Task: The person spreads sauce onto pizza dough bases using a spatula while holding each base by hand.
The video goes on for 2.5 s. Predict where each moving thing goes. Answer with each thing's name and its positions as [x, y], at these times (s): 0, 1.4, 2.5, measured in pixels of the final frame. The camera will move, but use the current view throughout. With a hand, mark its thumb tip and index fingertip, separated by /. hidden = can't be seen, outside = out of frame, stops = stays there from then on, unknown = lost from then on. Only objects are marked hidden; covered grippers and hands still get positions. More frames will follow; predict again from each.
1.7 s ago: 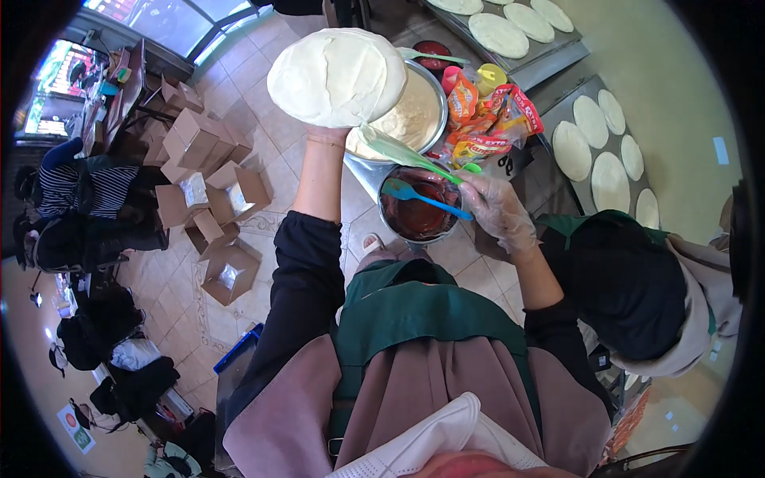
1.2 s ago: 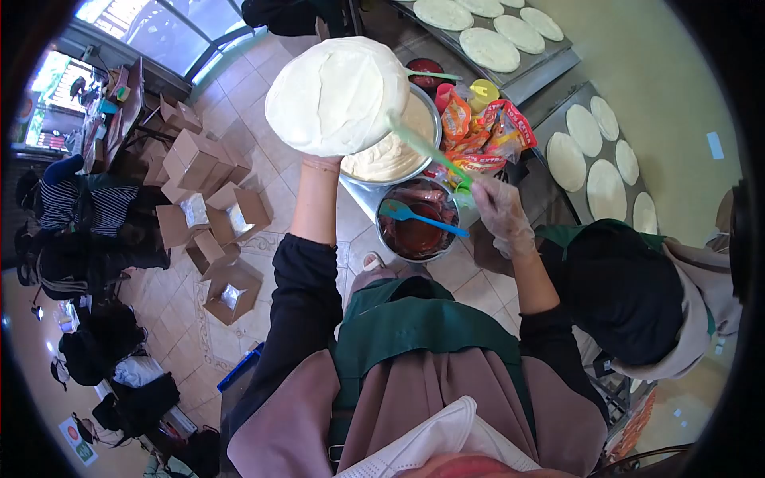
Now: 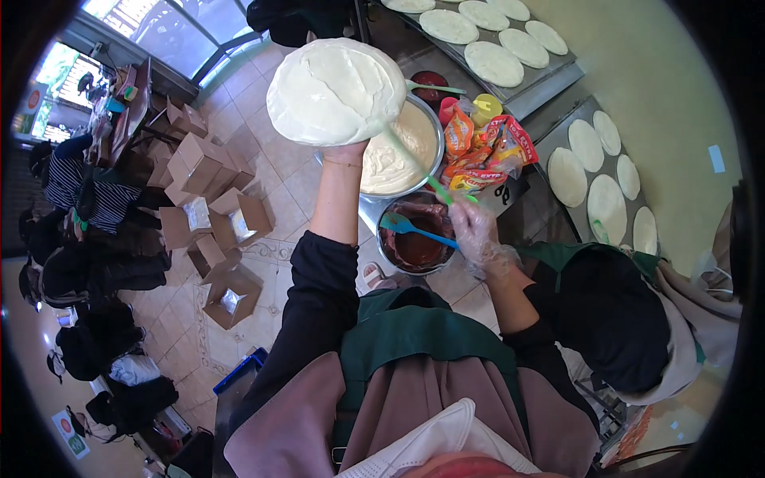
green spatula: [421, 168] [389, 188] [416, 157]
pizza base with white sauce: [336, 92] [361, 114] [380, 121]
left hand: [301, 102]/[329, 71] [331, 124]/[353, 100] [342, 117]/[366, 97]
right hand: [451, 205]/[446, 193] [437, 215]/[433, 205] [456, 201]/[446, 205]

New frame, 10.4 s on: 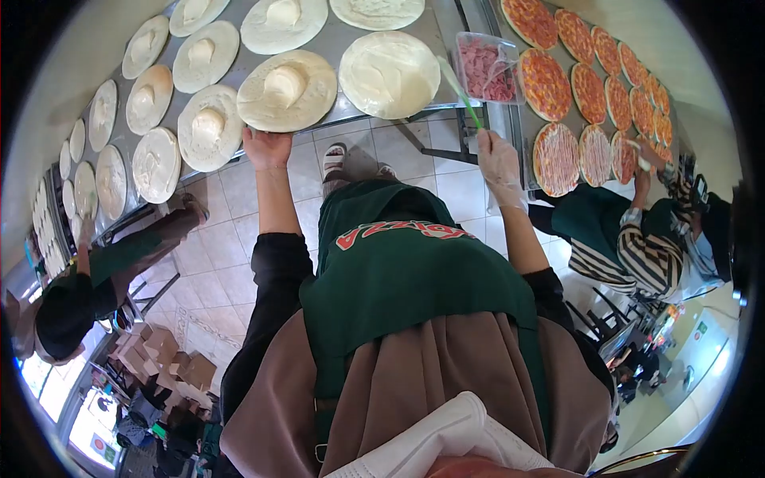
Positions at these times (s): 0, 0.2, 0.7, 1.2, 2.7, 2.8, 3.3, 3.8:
green spatula: [461, 93] [456, 90] [455, 95] [375, 57] [358, 81] [383, 48] [369, 77] [331, 112]
pizza base with white sauce: [287, 91] [285, 91] [281, 101] [289, 67] [304, 30] [307, 33] stops
left hand: [246, 126]/[263, 105] [243, 111]/[260, 90] [237, 104]/[256, 80] [233, 76]/[262, 45] [255, 55]/[288, 13] [246, 57]/[285, 10] [251, 52]/[288, 9] [263, 59]/[300, 16]
right hand: [483, 129]/[483, 137] [477, 122]/[484, 131] [481, 130]/[485, 143] [418, 106]/[410, 109] [400, 137]/[405, 133] [422, 114]/[424, 115] [410, 130]/[410, 133] [387, 156]/[387, 155]

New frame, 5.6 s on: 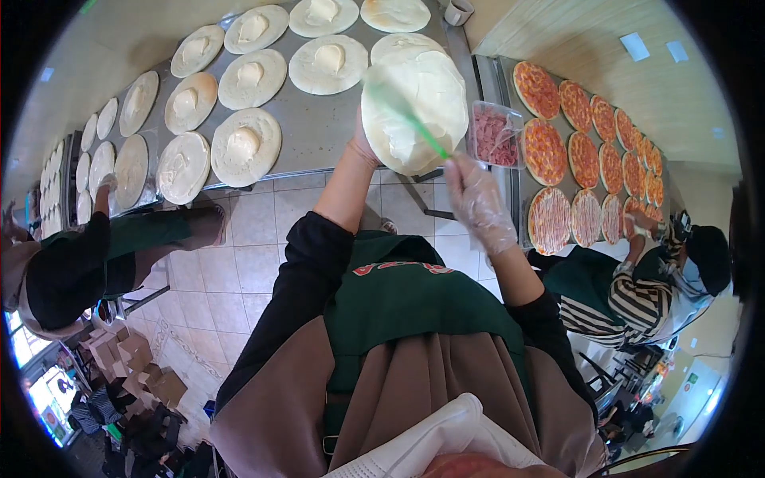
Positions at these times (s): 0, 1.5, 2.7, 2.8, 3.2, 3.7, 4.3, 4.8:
green spatula: [412, 117] [462, 119] [421, 172] [457, 140] [459, 132] [420, 156] [426, 164] [470, 92]
pizza base with white sauce: [415, 104] [408, 106] [388, 79] [390, 79] [393, 70] [381, 69] [376, 66] [401, 94]
left hand: [356, 86]/[402, 74] [362, 89]/[400, 73] [345, 75]/[382, 53] [344, 72]/[387, 48] [343, 63]/[389, 37] [352, 73]/[383, 51] [323, 73]/[365, 43] [352, 84]/[376, 61]
right hand: [449, 164]/[450, 164] [483, 177]/[481, 179] [464, 212]/[464, 204] [474, 201]/[472, 195] [471, 194]/[469, 191] [453, 201]/[453, 196] [457, 210]/[452, 206] [491, 149]/[478, 154]

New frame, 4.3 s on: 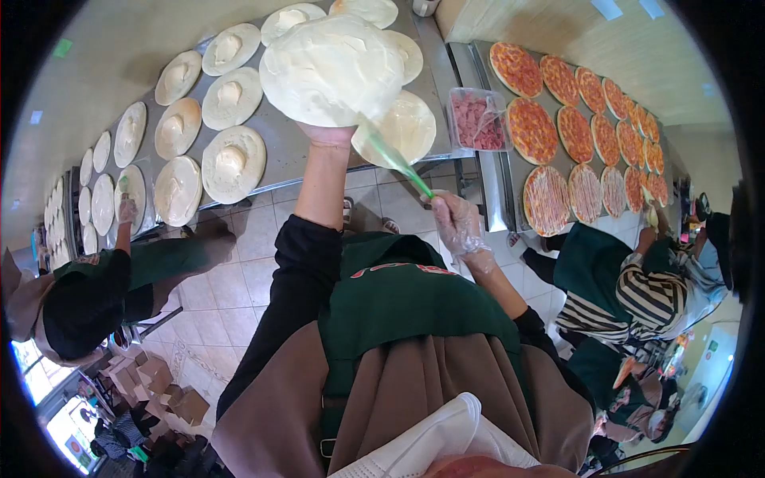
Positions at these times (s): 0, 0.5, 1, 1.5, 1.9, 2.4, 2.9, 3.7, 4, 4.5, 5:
green spatula: [397, 159] [429, 79] [400, 94] [417, 106] [380, 151] [378, 163] [386, 163] [425, 127] [427, 97] [429, 110] [416, 106]
pizza base with white sauce: [332, 71] [361, 93] [382, 100] [381, 106] [380, 102] [362, 89] [341, 88] [345, 94] [369, 108] [367, 119] [379, 121]
left hand: [283, 86]/[318, 50] [310, 92]/[332, 65] [329, 92]/[358, 74] [335, 84]/[365, 68] [330, 76]/[367, 58] [315, 80]/[348, 56] [301, 94]/[333, 63] [298, 106]/[326, 73] [324, 102]/[354, 79] [332, 110]/[366, 90] [330, 109]/[372, 88]
right hand: [434, 201]/[429, 197] [458, 133]/[449, 141] [439, 144]/[441, 149] [452, 155]/[449, 154] [432, 186]/[435, 186] [433, 197]/[437, 199] [431, 207]/[432, 210] [449, 181]/[442, 185] [455, 145]/[446, 152] [446, 163]/[445, 166] [446, 156]/[440, 163]

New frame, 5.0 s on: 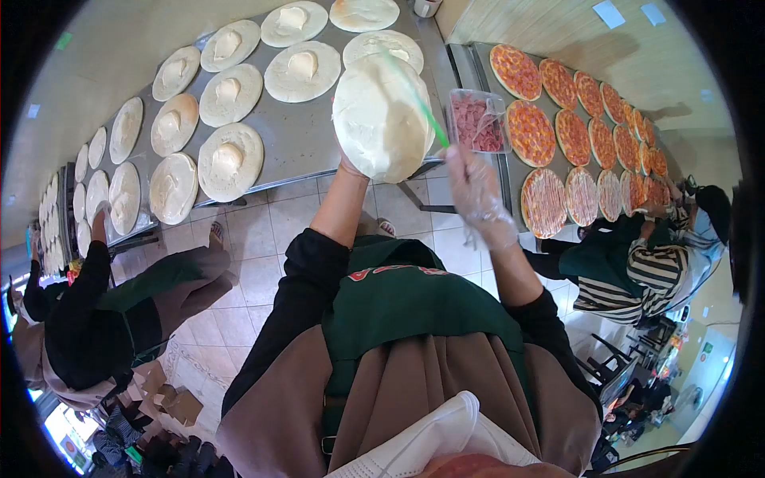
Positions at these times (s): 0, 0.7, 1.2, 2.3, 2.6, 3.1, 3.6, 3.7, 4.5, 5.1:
green spatula: [420, 102] [446, 98] [454, 92] [375, 145] [449, 107] [426, 124] [407, 130] [397, 154] [392, 172] [420, 156]
pizza base with white sauce: [381, 117] [387, 119] [393, 122] [406, 138] [402, 122] [403, 120] [404, 125] [404, 125] [381, 113] [367, 105]
left hand: [332, 103]/[375, 83] [336, 101]/[381, 83] [347, 100]/[388, 87] [375, 107]/[409, 99] [354, 101]/[395, 83] [357, 94]/[397, 79] [357, 96]/[399, 83] [351, 97]/[395, 81] [329, 97]/[374, 73] [313, 98]/[346, 64]
right hand: [450, 151]/[443, 159] [477, 139]/[469, 148] [483, 141]/[475, 150] [442, 173]/[444, 173] [476, 160]/[473, 166] [459, 176]/[461, 182] [452, 176]/[454, 176] [450, 186]/[452, 184] [445, 210]/[447, 212] [473, 203]/[479, 202]

